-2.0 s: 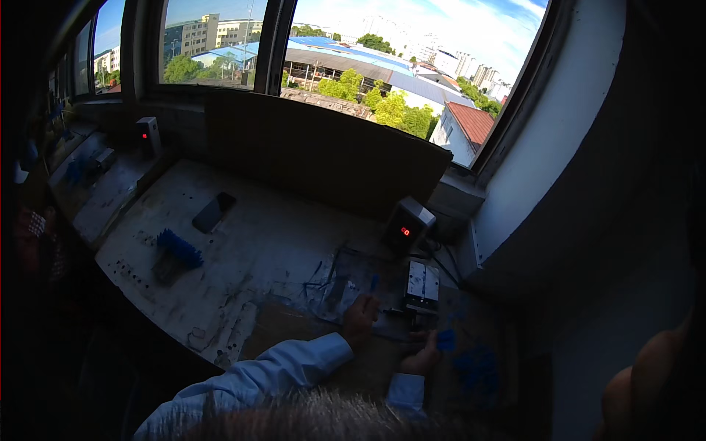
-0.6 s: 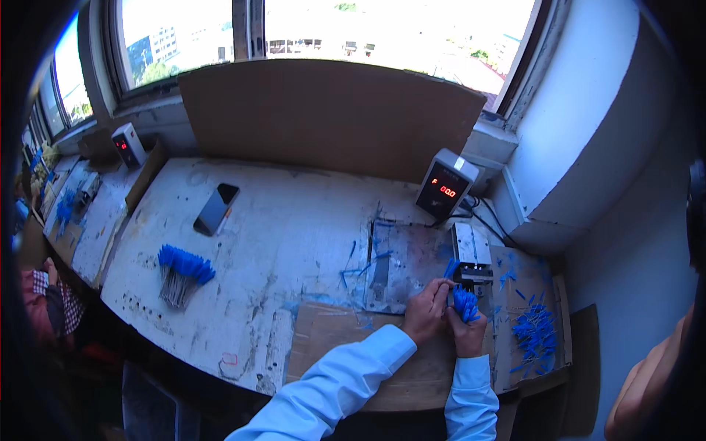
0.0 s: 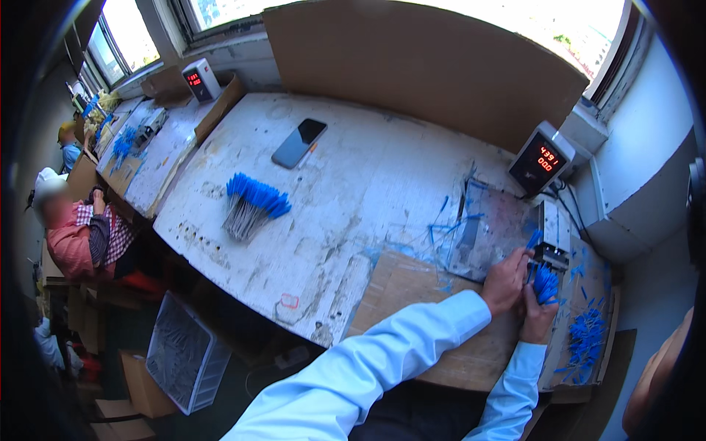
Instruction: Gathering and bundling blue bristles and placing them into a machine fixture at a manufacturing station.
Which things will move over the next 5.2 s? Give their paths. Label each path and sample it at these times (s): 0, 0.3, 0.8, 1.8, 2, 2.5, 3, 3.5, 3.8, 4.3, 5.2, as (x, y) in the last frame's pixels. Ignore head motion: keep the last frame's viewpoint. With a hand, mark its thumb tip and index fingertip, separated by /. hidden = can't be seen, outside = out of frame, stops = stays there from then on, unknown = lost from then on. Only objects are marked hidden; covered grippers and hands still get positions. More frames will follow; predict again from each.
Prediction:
large bundle of blue-tipped bristles: (545, 286) (552, 272) (551, 276) (563, 278) (563, 278) (558, 275) (547, 272) (547, 270) (549, 268) (551, 269) (545, 272)
small bunch of blue-tipped bristles: (533, 241) (537, 237) (539, 244) (529, 239) (531, 239) (532, 239) (504, 218) (504, 219) (507, 220) (524, 236) (516, 229)
left hand: (525, 255)/(530, 251) (530, 247)/(529, 248) (531, 252)/(530, 253) (529, 245)/(525, 245) (531, 246)/(525, 248) (531, 248)/(526, 253) (511, 229)/(514, 237) (509, 229)/(513, 239) (511, 230)/(515, 240) (522, 244)/(512, 246) (516, 243)/(509, 244)
right hand: (530, 282)/(529, 283) (536, 271)/(534, 272) (534, 276)/(532, 274) (549, 271)/(546, 270) (548, 271)/(545, 270) (544, 273)/(542, 268) (537, 270)/(535, 278) (538, 277)/(536, 283) (539, 275)/(537, 282) (541, 270)/(539, 277) (536, 280)/(539, 285)

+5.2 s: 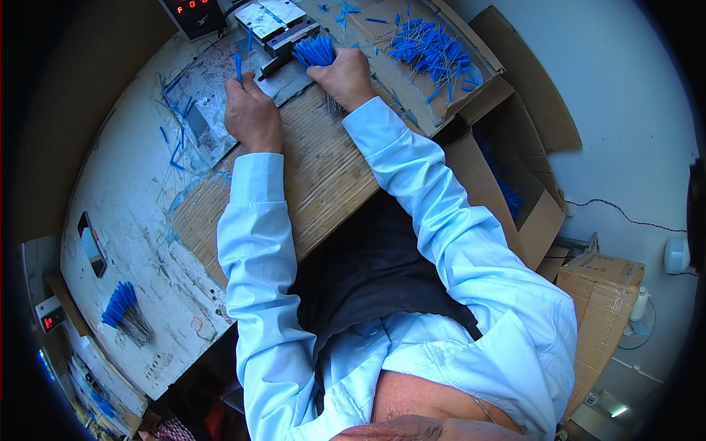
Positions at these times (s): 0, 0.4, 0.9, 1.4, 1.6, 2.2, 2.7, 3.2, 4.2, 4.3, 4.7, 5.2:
large bundle of blue-tipped bristles: (317, 53) (319, 48) (315, 48) (317, 47) (321, 48) (317, 53) (303, 62) (303, 62) (318, 46) stops
small bunch of blue-tipped bristles: (238, 66) (235, 67) (234, 66) (254, 61) (262, 60) (275, 63) (247, 57) (228, 64) (221, 70) (223, 68) (230, 65) (259, 55)
left hand: (251, 74)/(251, 80) (244, 71)/(252, 75) (244, 69)/(244, 70) (259, 69)/(258, 76) (267, 71)/(262, 76) (273, 77)/(267, 76) (262, 67)/(261, 68) (251, 67)/(252, 69) (239, 69)/(236, 72) (240, 69)/(237, 68) (244, 67)/(239, 68) (264, 73)/(257, 75)
right hand: (315, 68)/(326, 67) (312, 64)/(324, 63) (311, 63)/(323, 60) (300, 58)/(302, 62) (303, 59)/(304, 61) (298, 73)/(306, 64) (285, 86)/(291, 75) (289, 83)/(295, 79) (306, 63)/(310, 69) (305, 62)/(309, 68) (305, 60)/(306, 67) (304, 56)/(304, 63)

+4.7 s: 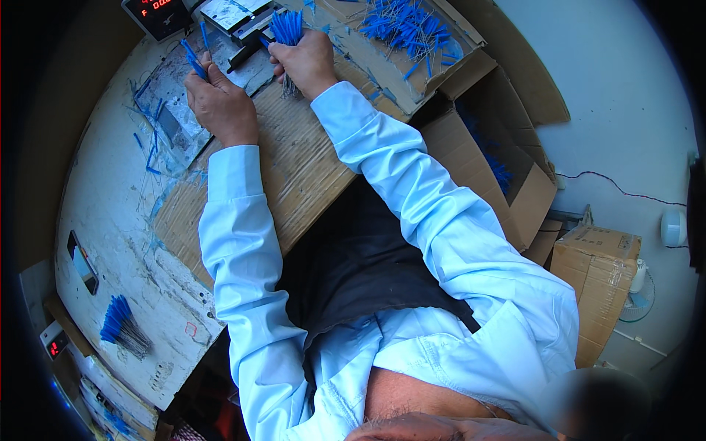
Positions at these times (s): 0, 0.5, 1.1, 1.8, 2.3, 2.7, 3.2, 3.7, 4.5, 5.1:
large bundle of blue-tipped bristles: (287, 31) (289, 31) (290, 33) (261, 53) (286, 35) (284, 34) (288, 32) (293, 30) (305, 23) (291, 29)
small bunch of blue-tipped bristles: (195, 62) (226, 48) (254, 45) (199, 50) (184, 61) (183, 58) (229, 41) (258, 47) (254, 54) (250, 58)
left hand: (210, 62)/(205, 63) (232, 65)/(225, 68) (247, 63)/(242, 65) (219, 60)/(221, 59) (209, 63)/(213, 63) (203, 65)/(206, 65) (231, 64)/(228, 63) (247, 68)/(242, 60) (244, 72)/(233, 70) (249, 73)/(243, 73)
right hand: (273, 47)/(275, 54) (272, 43)/(273, 51) (271, 48)/(278, 48) (253, 75)/(258, 68) (281, 56)/(288, 53) (277, 53)/(285, 54) (263, 45)/(266, 49) (273, 44)/(278, 47) (286, 35)/(287, 38) (269, 38)/(272, 44)

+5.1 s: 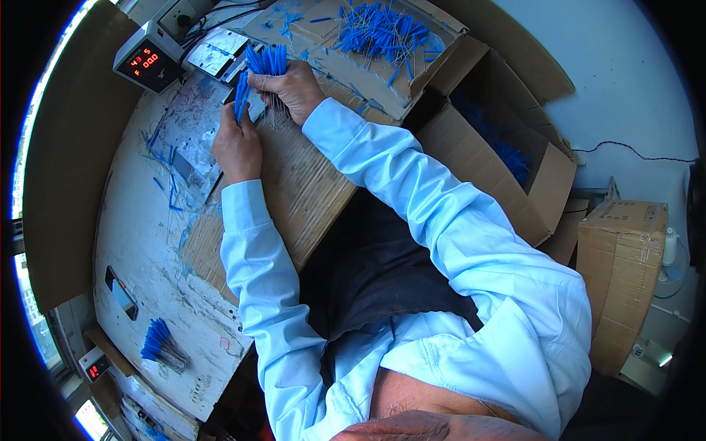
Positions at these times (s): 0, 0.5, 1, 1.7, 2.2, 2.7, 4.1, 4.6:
large bundle of blue-tipped bristles: (268, 63) (272, 63) (285, 57) (276, 63) (259, 78) (253, 87) (261, 79) (281, 57)
small bunch of blue-tipped bristles: (242, 95) (247, 98) (244, 97) (237, 93) (209, 103) (211, 103) (195, 112) (195, 113)
left hand: (244, 108)/(239, 109) (249, 114)/(245, 106) (254, 105)/(256, 107) (245, 99)/(252, 102) (225, 96)/(231, 91) (225, 98)/(234, 95) (219, 100)/(218, 97) (204, 107)/(213, 98)
right hand: (250, 76)/(256, 80) (257, 77)/(260, 81) (268, 67)/(266, 73) (259, 72)/(259, 77) (244, 92)/(242, 94) (243, 108)/(247, 113) (248, 101)/(250, 102) (274, 77)/(285, 81)

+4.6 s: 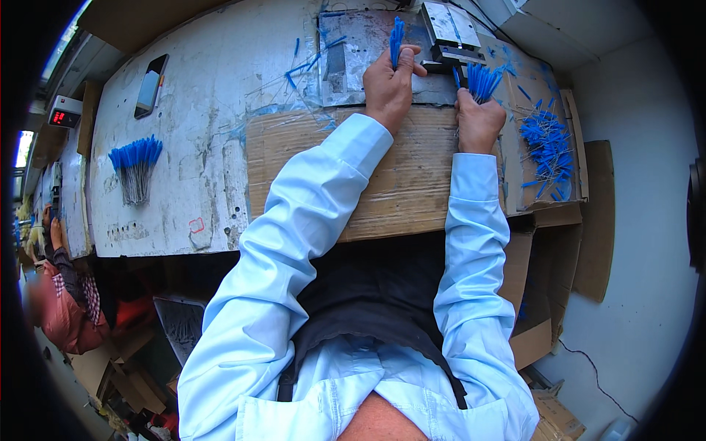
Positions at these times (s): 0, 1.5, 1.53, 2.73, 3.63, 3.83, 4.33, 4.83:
large bundle of blue-tipped bristles: (481, 85) (455, 87) (455, 87) (468, 96) (454, 96) (469, 92) (462, 92) (464, 92)
small bunch of blue-tipped bristles: (396, 43) (399, 42) (399, 42) (408, 42) (414, 48) (381, 34) (408, 42) (403, 42)
left hand: (411, 49)/(417, 50) (406, 48)/(413, 48) (407, 48)/(413, 48) (412, 51)/(418, 52) (430, 71)/(432, 65) (406, 49)/(409, 45) (433, 63)/(433, 65) (428, 61)/(428, 66)
right hand: (462, 90)/(465, 101) (441, 96)/(454, 101) (442, 97)/(454, 101) (462, 107)/(472, 105) (437, 108)/(442, 103) stops

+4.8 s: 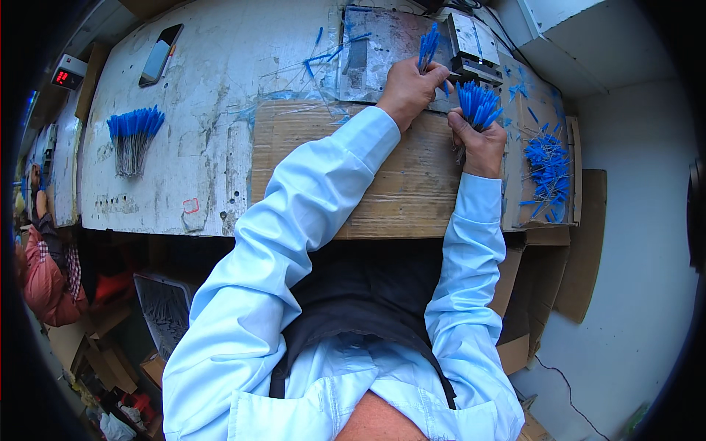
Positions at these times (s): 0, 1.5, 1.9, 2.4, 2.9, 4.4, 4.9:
large bundle of blue-tipped bristles: (479, 106) (497, 100) (493, 97) (498, 97) (500, 103) (487, 103) (497, 99)
small bunch of blue-tipped bristles: (427, 49) (435, 50) (439, 53) (443, 56) (465, 87) (441, 56) (435, 51)
left hand: (449, 71)/(448, 75) (435, 62)/(433, 57) (436, 63)/(431, 49) (437, 63)/(432, 51) (442, 89)/(445, 81) (444, 68)/(440, 64) (439, 62)/(436, 56)
right hand: (451, 113)/(454, 112) (476, 101)/(477, 107) (475, 100)/(476, 106) (476, 96)/(476, 105) (482, 100)/(481, 100) (465, 105)/(467, 108) (475, 103)/(477, 110)

